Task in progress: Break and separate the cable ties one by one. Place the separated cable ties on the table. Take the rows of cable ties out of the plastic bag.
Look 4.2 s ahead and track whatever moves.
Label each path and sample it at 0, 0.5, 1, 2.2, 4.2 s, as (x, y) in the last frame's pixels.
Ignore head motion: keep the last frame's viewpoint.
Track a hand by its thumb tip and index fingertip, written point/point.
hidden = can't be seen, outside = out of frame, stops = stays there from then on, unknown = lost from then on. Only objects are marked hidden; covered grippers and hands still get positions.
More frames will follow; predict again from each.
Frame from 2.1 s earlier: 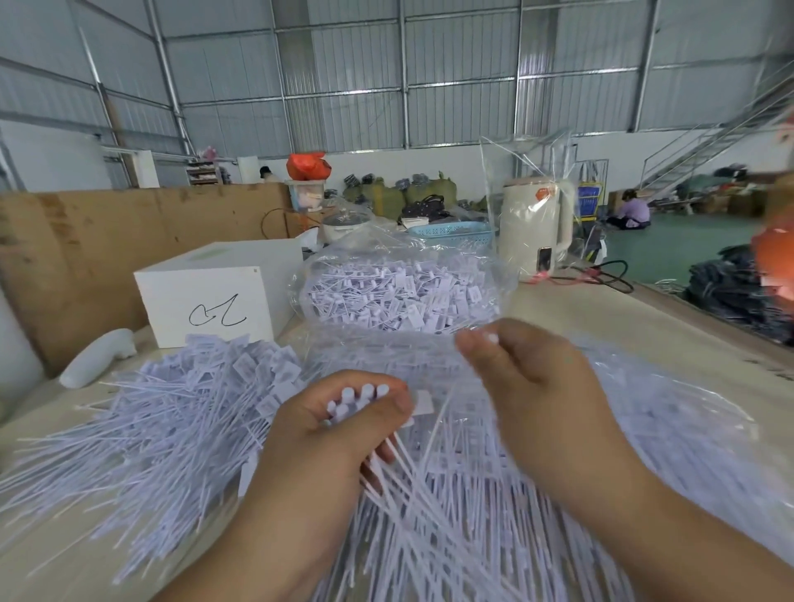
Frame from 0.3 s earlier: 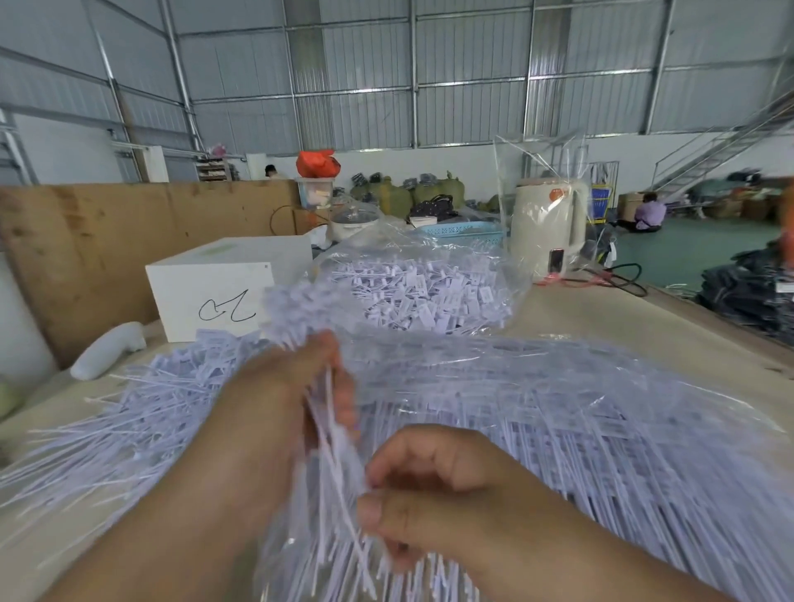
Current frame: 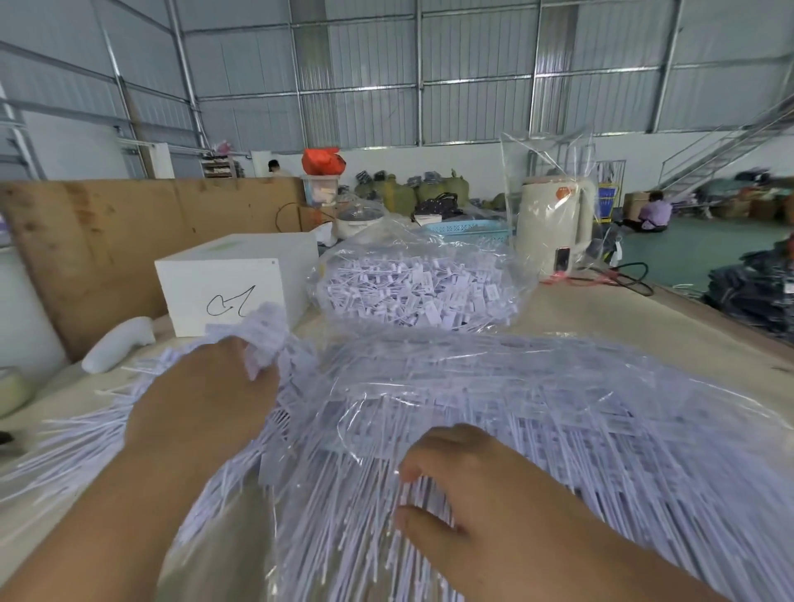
bunch of white cable ties: (254, 348) (273, 362) hidden hidden hidden
left hand: (270, 357)/(248, 370) (303, 377)/(260, 330) (390, 388)/(391, 371) (439, 434)/(412, 462) (279, 277)/(342, 350)
right hand: (381, 494)/(384, 458) (430, 449)/(427, 415) (427, 443)/(417, 378) (459, 406)/(436, 354) (415, 441)/(451, 469)

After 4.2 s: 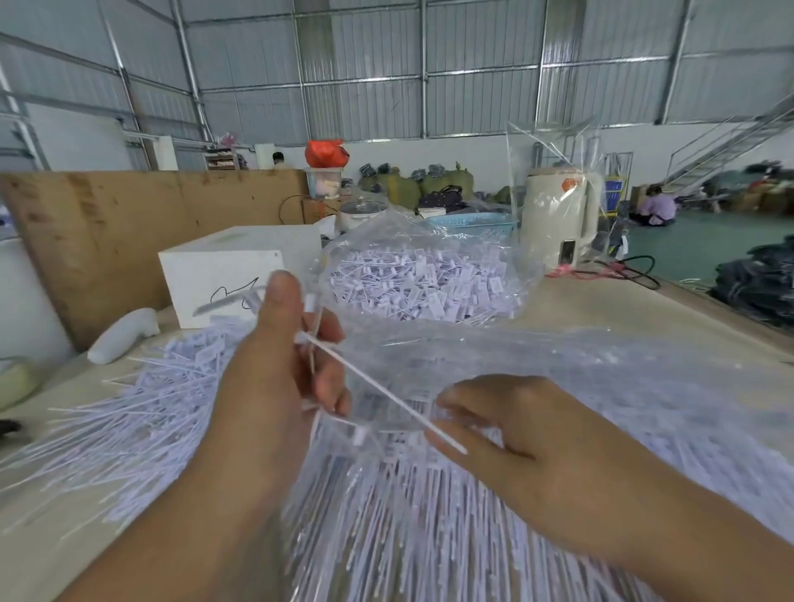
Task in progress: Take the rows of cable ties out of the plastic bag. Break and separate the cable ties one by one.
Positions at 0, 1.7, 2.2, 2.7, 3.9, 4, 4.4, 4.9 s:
row of white cable ties: (341, 379) (429, 400) (437, 368) (443, 425) (438, 386) (444, 380) (436, 423) (462, 369)
left hand: (281, 265)/(344, 340) (444, 429)/(457, 397) (426, 393)/(422, 362) (459, 449)/(437, 418) (396, 429)/(399, 412) (390, 418)/(407, 395) (418, 487)/(389, 475) (387, 347)/(355, 397)
right hand: (417, 430)/(453, 458) (433, 401)/(424, 386) (513, 404)/(482, 348) (452, 439)/(412, 426) (469, 407)/(484, 419) (473, 401)/(473, 405) (448, 436)/(474, 453) (500, 360)/(519, 400)

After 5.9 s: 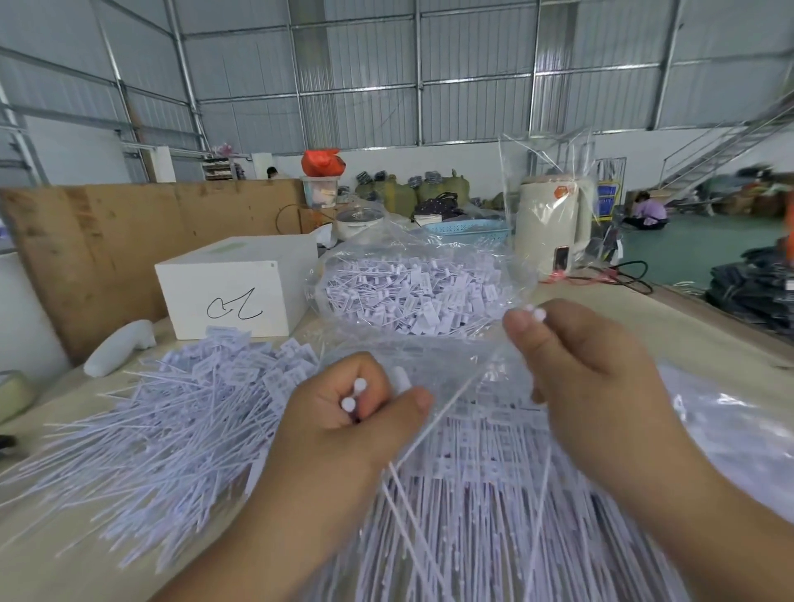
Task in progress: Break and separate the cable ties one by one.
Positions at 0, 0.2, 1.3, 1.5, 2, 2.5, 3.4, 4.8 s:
row of white cable ties: (416, 428) (415, 424) (379, 430) (411, 441) (402, 447) (422, 441) (406, 437) (383, 419)
left hand: (429, 405)/(360, 432) (451, 434)/(425, 425) (412, 393)/(384, 406) (451, 454)/(477, 405) (434, 434)/(428, 443) (463, 441)/(479, 383) (435, 397)/(428, 407) (401, 376)/(391, 389)
right hand: (517, 322)/(527, 370) (441, 422)/(427, 390) (504, 336)/(525, 372) (433, 451)/(418, 361) (433, 439)/(493, 453) (447, 426)/(441, 397) (439, 384)/(479, 433) (518, 320)/(533, 371)

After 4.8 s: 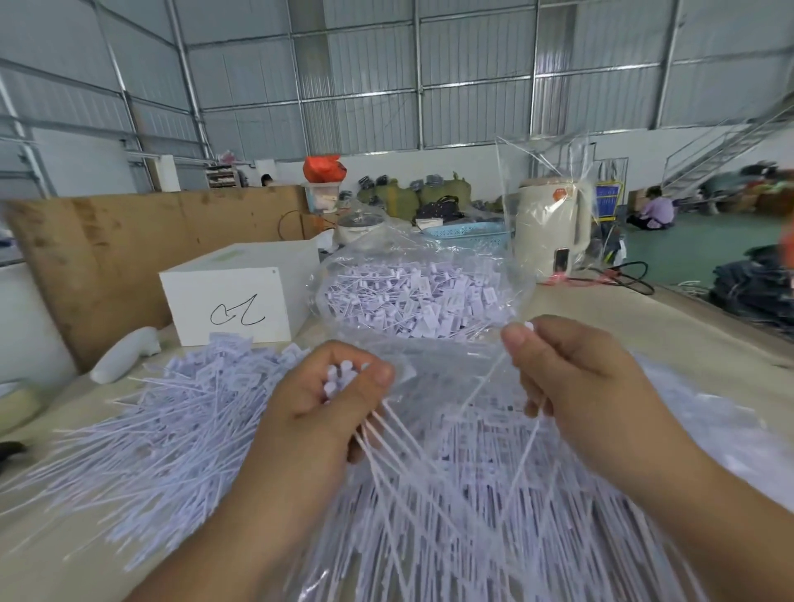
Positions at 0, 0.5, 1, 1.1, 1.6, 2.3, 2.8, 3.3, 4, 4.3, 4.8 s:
row of white cable ties: (378, 422) (405, 457) (402, 457) (400, 445) (405, 459) (397, 457) (380, 445) (349, 411) (390, 465) (381, 438) (406, 454)
left hand: (395, 379)/(386, 392) (443, 475)/(458, 457) (421, 439)/(439, 434) (427, 423)/(434, 416) (436, 466)/(459, 442) (435, 446)/(421, 443) (416, 416)/(405, 408) (361, 355)/(362, 351) (422, 478)/(438, 440) (412, 415)/(419, 388) (447, 447)/(452, 405)
right hand: (509, 323)/(526, 373) (433, 446)/(444, 464) (436, 429)/(480, 448) (438, 393)/(488, 426) (427, 468)/(422, 342) (429, 431)/(477, 446) (426, 435)/(440, 447) (491, 332)/(510, 369) (430, 445)/(468, 466) (482, 328)/(513, 369) (437, 416)/(426, 383)

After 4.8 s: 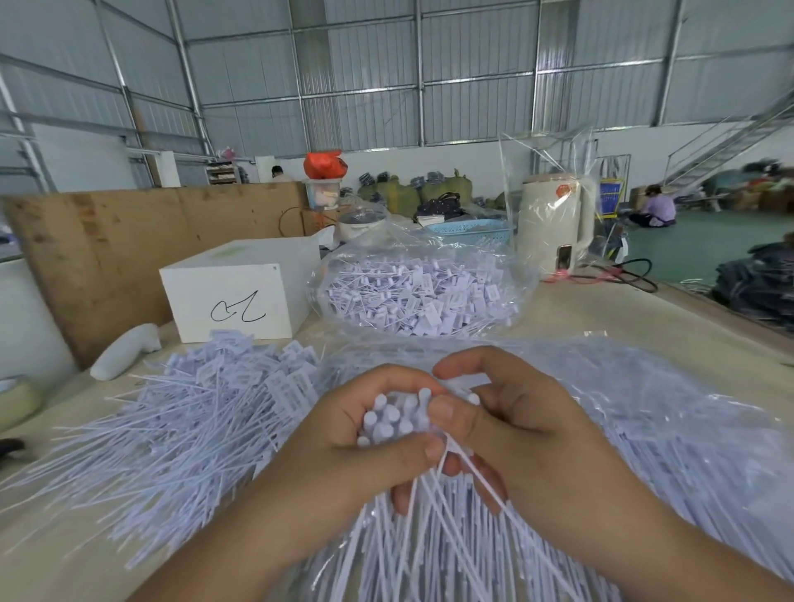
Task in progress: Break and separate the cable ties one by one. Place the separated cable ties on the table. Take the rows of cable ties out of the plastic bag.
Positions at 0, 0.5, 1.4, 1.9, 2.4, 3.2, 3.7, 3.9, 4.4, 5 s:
row of white cable ties: (409, 453) (410, 447) (306, 381) (256, 368) (267, 393) hidden hidden hidden hidden hidden
row of white cable ties: hidden hidden hidden hidden hidden hidden hidden (429, 418) (417, 426) (406, 435)
left hand: (451, 446)/(456, 404) (465, 459)/(458, 394) (330, 341)/(301, 293) (259, 351)/(210, 280) (271, 339)/(228, 331) (324, 367)/(321, 346) (375, 435)/(389, 414) (398, 418)/(401, 391) (411, 442)/(404, 427) (372, 350)/(392, 386)
right hand: (440, 415)/(430, 381) (431, 394)/(447, 341) (359, 470)/(347, 426) (385, 470)/(372, 403) (419, 427)/(478, 457) (407, 463)/(405, 427) (418, 459)/(419, 406) (408, 449)/(425, 405) (421, 446)/(432, 437) (418, 439)/(435, 442)

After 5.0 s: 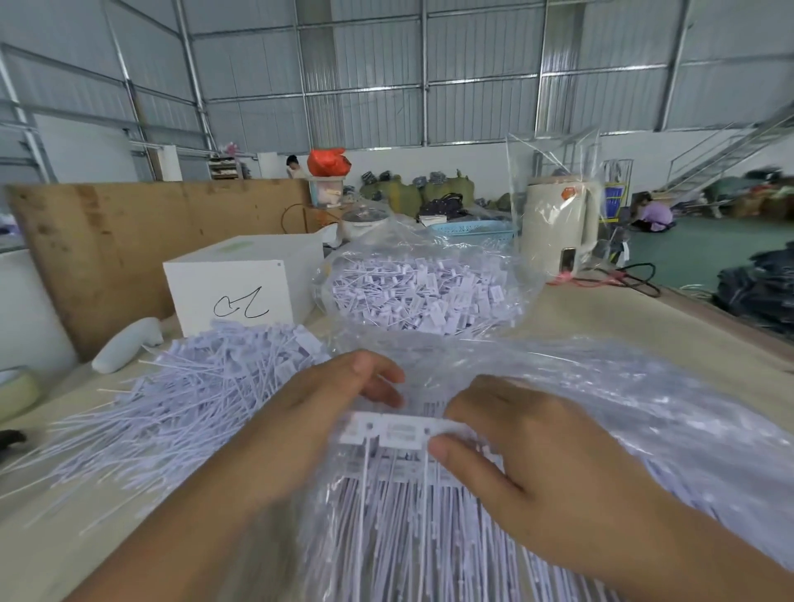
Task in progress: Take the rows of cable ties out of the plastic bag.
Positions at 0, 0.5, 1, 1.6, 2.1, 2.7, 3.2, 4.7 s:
row of white cable ties: (419, 434) (428, 372) (439, 401) (447, 411) (425, 410) (441, 428) (435, 395) (457, 390)
large clear plastic bag of cable tie rows: (552, 436) (552, 436) (552, 436) (552, 436) (552, 436) (552, 436) (538, 429) (552, 416)
left hand: (383, 349)/(401, 385) (396, 395)/(404, 359) (400, 359)/(396, 374) (393, 397)/(398, 403) (345, 389)/(375, 357) (432, 439)/(420, 406) (409, 428)/(400, 387) (417, 413)/(415, 414)
right hand: (433, 439)/(446, 443) (476, 390)/(465, 395) (468, 394)/(463, 419) (461, 417)/(468, 394) (465, 412)/(467, 387) (448, 447)/(459, 411) (461, 390)/(521, 418) (471, 412)/(524, 386)

